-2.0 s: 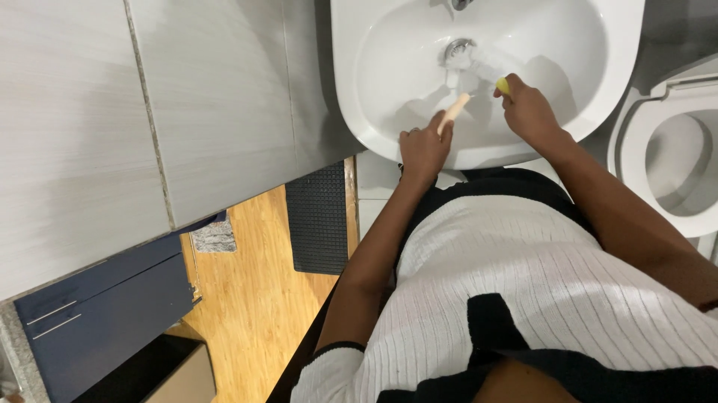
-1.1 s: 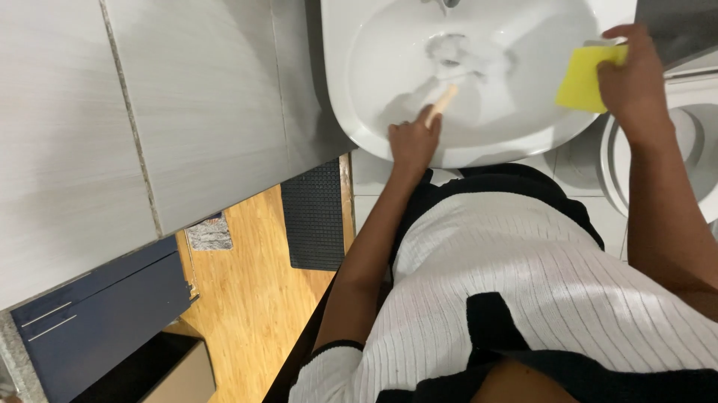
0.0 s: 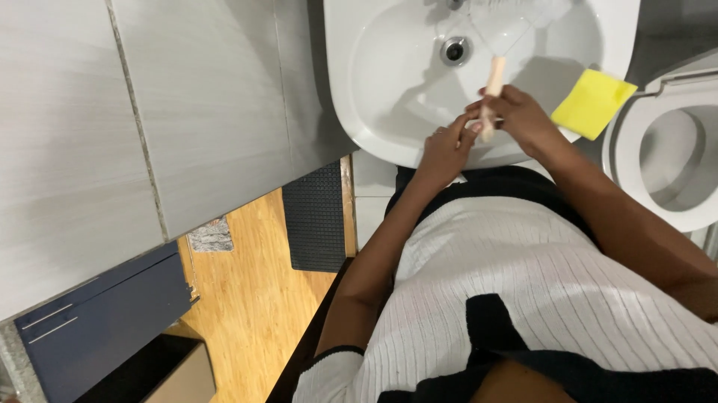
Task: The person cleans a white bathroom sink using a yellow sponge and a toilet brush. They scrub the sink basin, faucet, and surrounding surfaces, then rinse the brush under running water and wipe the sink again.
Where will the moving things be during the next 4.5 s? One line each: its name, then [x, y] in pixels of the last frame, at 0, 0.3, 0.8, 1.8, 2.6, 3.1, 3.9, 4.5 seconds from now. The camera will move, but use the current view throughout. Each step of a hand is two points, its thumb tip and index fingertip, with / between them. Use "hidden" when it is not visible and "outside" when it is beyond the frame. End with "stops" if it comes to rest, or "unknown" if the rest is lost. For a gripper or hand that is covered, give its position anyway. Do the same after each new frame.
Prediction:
white-bristled brush with peach handle: [498, 63] outside outside outside [543, 11] [462, 76] [474, 64] [471, 65]
left hand: [477, 124]/[476, 117] [425, 114]/[424, 106] [425, 114]/[424, 116] stops
right hand: [489, 96]/[487, 95] [599, 29]/outside outside outside [545, 38]/[552, 9] [474, 94]/[467, 69] [482, 82]/[478, 62] [485, 82]/[480, 63]

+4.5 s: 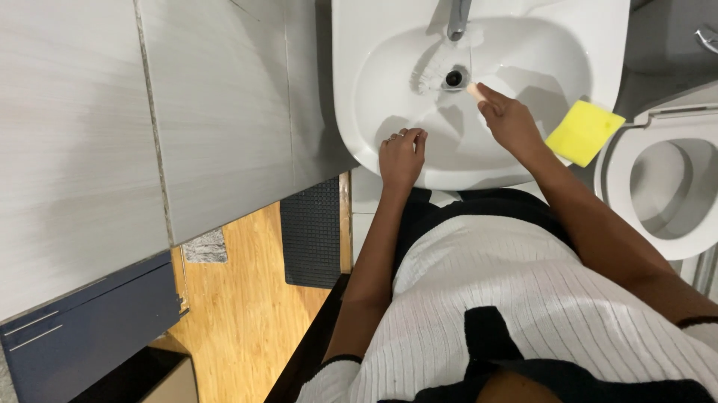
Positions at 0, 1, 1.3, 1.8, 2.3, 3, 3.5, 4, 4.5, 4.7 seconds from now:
white-bristled brush with peach handle: [472, 88] [495, 90] [484, 80] [485, 84] [480, 87] [486, 90] [488, 96] [487, 89] [490, 88] [473, 90]
right hand: [485, 105]/[480, 87] [512, 111]/[505, 91] [500, 97]/[496, 77] [503, 102]/[496, 83] [500, 107]/[493, 88] [502, 109]/[497, 88] [504, 110]/[498, 93] [503, 104]/[495, 87] [506, 105]/[500, 86] [494, 106]/[488, 87]

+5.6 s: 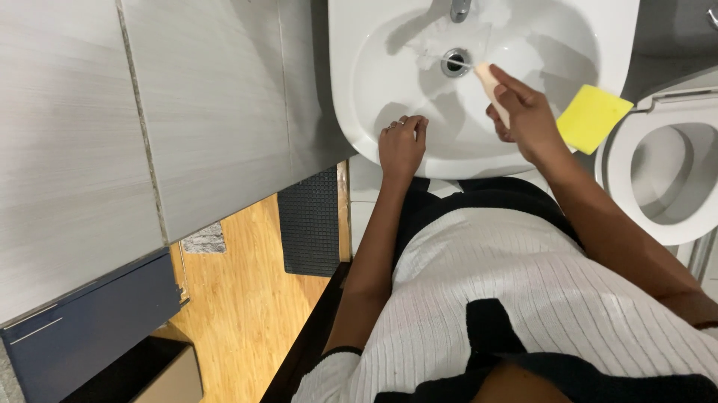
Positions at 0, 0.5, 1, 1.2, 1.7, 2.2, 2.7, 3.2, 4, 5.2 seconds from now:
white-bristled brush with peach handle: [481, 69] [479, 67] [490, 61] [487, 75] [449, 107] [448, 97] [460, 88] [474, 75] [473, 70] [535, 19]
right hand: [500, 85]/[495, 67] [500, 86]/[494, 65] [508, 78]/[503, 59] [507, 90]/[498, 72] [464, 112]/[457, 105] [463, 100]/[458, 95] [473, 96]/[468, 91] [489, 86]/[480, 73] [491, 81]/[483, 64] [538, 51]/[550, 18]

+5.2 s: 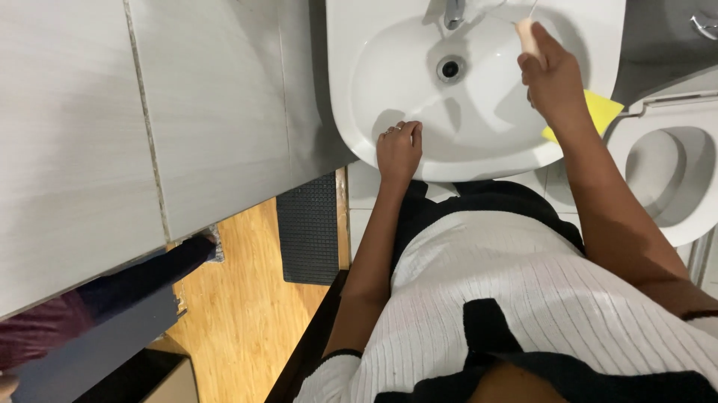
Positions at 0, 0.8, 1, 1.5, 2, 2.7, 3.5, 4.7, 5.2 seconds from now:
white-bristled brush with peach handle: [523, 26] [508, 25] [523, 14] [533, 31] [520, 33] [511, 69] [463, 103] stops
left hand: [417, 128]/[418, 128] [413, 130]/[415, 132] [414, 130]/[416, 135] [413, 129]/[415, 137] [414, 130]/[415, 137] [415, 131]/[416, 133] [414, 131]/[415, 133] [412, 120]/[421, 115] [426, 24]/[435, 8]
right hand: [526, 56]/[537, 25] [512, 52]/[522, 27] [530, 36]/[537, 12] [530, 60]/[548, 37] [526, 57]/[536, 34] [518, 93]/[519, 66] [460, 51]/[453, 53] [477, 14]/[467, 11] [461, 14]/[448, 16]

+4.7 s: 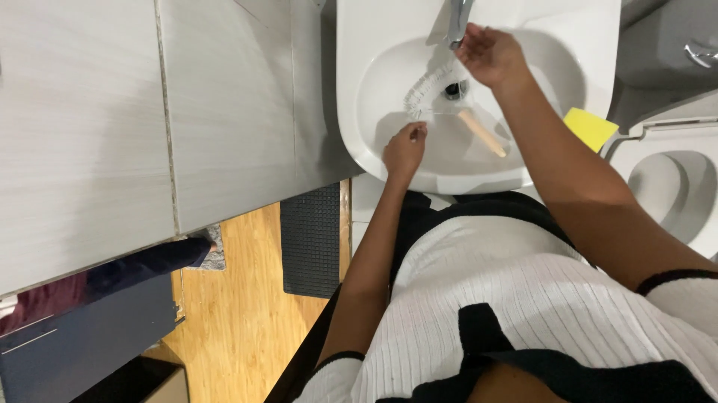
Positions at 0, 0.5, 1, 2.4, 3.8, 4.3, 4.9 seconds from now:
white-bristled brush with peach handle: [464, 114] [464, 114] [464, 114] [401, 25] [522, 67] [525, 21] [528, 52]
left hand: [419, 128]/[427, 123] [435, 39]/[444, 25] [447, 34]/[453, 35] [395, 112]/[399, 110] stops
right hand: [483, 29]/[473, 25] [468, 29]/[455, 31] [546, 1]/[524, 5] [418, 51]/[408, 19] [527, 90]/[536, 64] [523, 50]/[541, 21] [518, 84]/[537, 56]

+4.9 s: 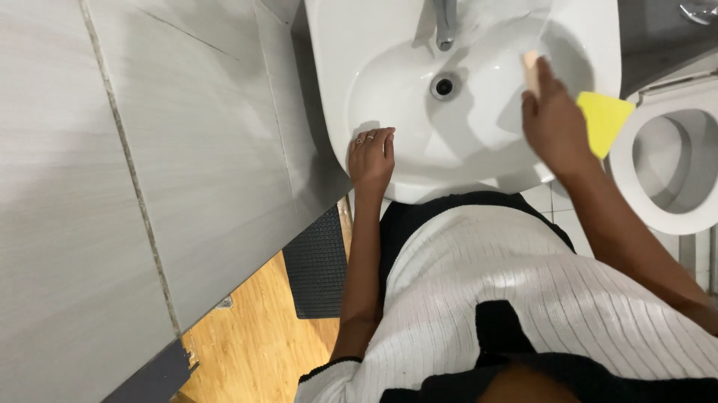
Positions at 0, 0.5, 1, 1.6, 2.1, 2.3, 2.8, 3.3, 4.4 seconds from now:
white-bristled brush with peach handle: [531, 58] [470, 130] [473, 130] [488, 134] [478, 147] [498, 124] [493, 151] [430, 138] [463, 102]
left hand: [389, 138]/[392, 131] [391, 136]/[393, 132] [391, 135]/[393, 131] [392, 135]/[395, 132] [392, 137]/[395, 132] [393, 137]/[396, 133] [384, 135]/[385, 115] [378, 134]/[376, 110] [389, 136]/[384, 113]
right hand: [526, 95]/[541, 61] [480, 145]/[481, 123] [482, 137]/[479, 121] [500, 143]/[495, 129] [492, 151]/[479, 140] [508, 138]/[506, 129] [508, 156]/[501, 145] [446, 148]/[438, 132] [472, 119]/[474, 99]

